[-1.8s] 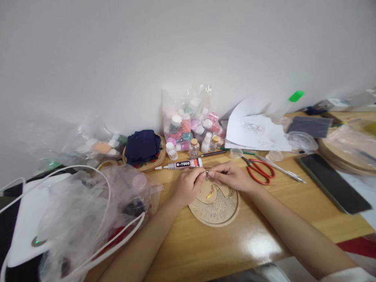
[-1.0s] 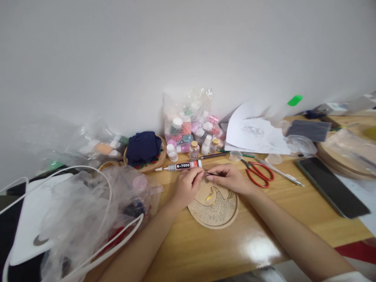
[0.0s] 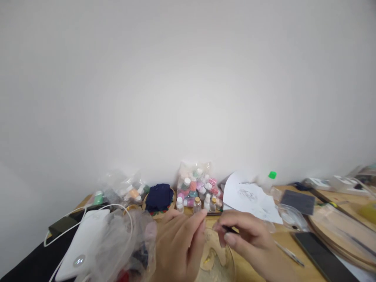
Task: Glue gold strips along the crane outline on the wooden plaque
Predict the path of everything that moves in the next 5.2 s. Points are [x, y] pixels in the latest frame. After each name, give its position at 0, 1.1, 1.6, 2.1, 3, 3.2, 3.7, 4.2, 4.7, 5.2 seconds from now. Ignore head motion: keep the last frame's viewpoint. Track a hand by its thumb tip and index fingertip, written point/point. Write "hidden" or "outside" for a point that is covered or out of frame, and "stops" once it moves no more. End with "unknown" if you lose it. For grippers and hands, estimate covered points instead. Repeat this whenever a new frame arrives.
black tweezers: [229, 230] [218, 225] [218, 222] [223, 214] [225, 219] [228, 216] [224, 210] [223, 210] [216, 228] [213, 232]
thin gold strip: hidden [213, 227] [215, 222] [217, 218] [223, 227] [222, 220] [218, 214] [218, 214] [208, 225] [207, 229]
left hand: [199, 222]/[208, 212] [206, 227]/[216, 210] [206, 228]/[216, 208] [209, 232]/[223, 224] unknown
right hand: [222, 233]/[214, 228] [218, 230]/[206, 218] [219, 226]/[206, 215] [221, 217]/[214, 221] [223, 222]/[214, 220] [225, 219]/[216, 215] [223, 213]/[215, 210] [222, 212]/[213, 211] [213, 225]/[208, 226] [211, 231]/[204, 230]

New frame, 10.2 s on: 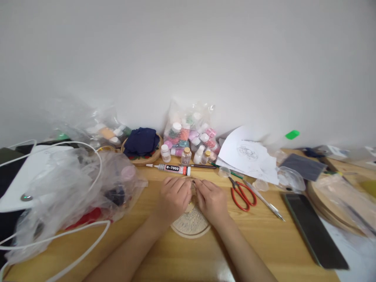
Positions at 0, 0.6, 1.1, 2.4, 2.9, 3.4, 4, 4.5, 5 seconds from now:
black tweezers: [197, 186] [198, 185] [200, 183] [202, 181] [202, 181] [203, 181] [207, 179] [201, 185] [199, 190]
thin gold strip: hidden [193, 186] [195, 185] [196, 185] [196, 185] [196, 185] [201, 185] [195, 185] [190, 190]
left hand: [188, 185]/[191, 190] [190, 186]/[193, 187] [192, 187]/[194, 190] [192, 189]/[193, 194] [192, 189]/[193, 194] [192, 189]/[193, 195] [196, 193]/[198, 191] [194, 188]/[195, 187] [191, 187]/[191, 190]
right hand: [198, 185]/[192, 183] [199, 184]/[193, 181] [200, 182]/[195, 181] [201, 180]/[196, 179] [202, 179]/[197, 180] [202, 179]/[198, 180] [205, 177]/[200, 176] [200, 184]/[193, 186] [197, 189]/[189, 187]

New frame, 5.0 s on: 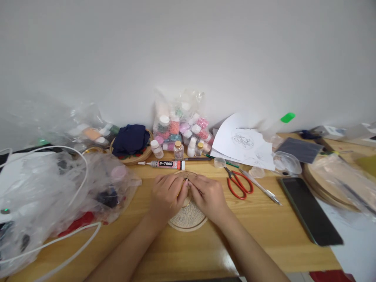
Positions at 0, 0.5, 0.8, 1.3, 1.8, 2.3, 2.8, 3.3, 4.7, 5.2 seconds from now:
black tweezers: [193, 184] [193, 185] [193, 185] [193, 185] [192, 185] [191, 183] [194, 181] [196, 178] [200, 176] [200, 176]
thin gold strip: [184, 185] [176, 197] [176, 198] [176, 198] [175, 199] [185, 182] [187, 181] [188, 181] stops
left hand: [185, 181]/[185, 185] [184, 181]/[185, 185] [184, 180]/[184, 186] [183, 180]/[184, 187] [183, 180]/[183, 189] [183, 179]/[182, 191] [183, 180]/[182, 191] [182, 181]/[182, 193] [182, 183]/[182, 195] [182, 183]/[181, 196]
right hand: [191, 183]/[182, 181] [191, 183]/[183, 183] [191, 183]/[183, 183] [190, 183]/[181, 180] [190, 183]/[183, 183] [191, 183]/[184, 182] [194, 179]/[189, 178] [195, 177]/[191, 178] [198, 174]/[196, 178] [198, 174]/[196, 177]

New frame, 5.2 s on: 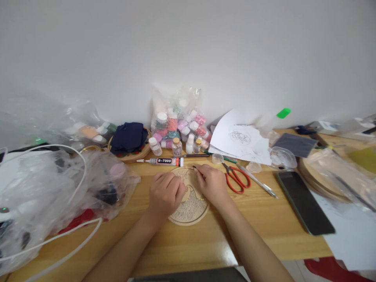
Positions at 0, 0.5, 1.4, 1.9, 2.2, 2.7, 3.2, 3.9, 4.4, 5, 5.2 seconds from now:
black tweezers: [199, 172] [200, 171] [200, 168] [203, 165] [204, 165] [207, 165] [201, 168] [200, 168] [197, 172] stops
left hand: [180, 179]/[180, 191] [179, 178]/[179, 190] [179, 178]/[179, 190] [182, 180]/[183, 190] [184, 182]/[183, 190] [187, 181]/[186, 189] [187, 180]/[186, 188] [186, 180]/[186, 189] [191, 178]/[188, 190] [193, 178]/[189, 190] [193, 179]/[190, 188]
right hand: [196, 170]/[194, 173] [196, 169]/[191, 168] [195, 166]/[194, 173] [197, 163]/[200, 173] [198, 164]/[200, 172] [199, 163]/[199, 169] [193, 168]/[194, 173] [193, 168]/[197, 174] [189, 174]/[191, 178] stops

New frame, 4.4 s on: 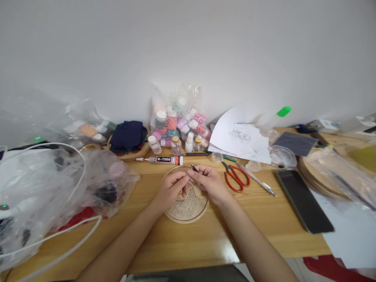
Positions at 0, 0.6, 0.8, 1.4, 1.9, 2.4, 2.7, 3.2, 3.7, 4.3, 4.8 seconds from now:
black tweezers: [196, 170] [196, 169] [196, 169] [198, 177] [199, 176] [201, 175] [201, 175] [201, 175] [199, 171] [200, 175] [199, 170]
left hand: [190, 176]/[187, 188] [192, 177]/[188, 188] [192, 177]/[190, 187] [192, 181]/[195, 187] [192, 178]/[194, 183] [193, 178]/[194, 182] [193, 178]/[194, 182] [194, 178]/[195, 181] [194, 177]/[193, 182] stops

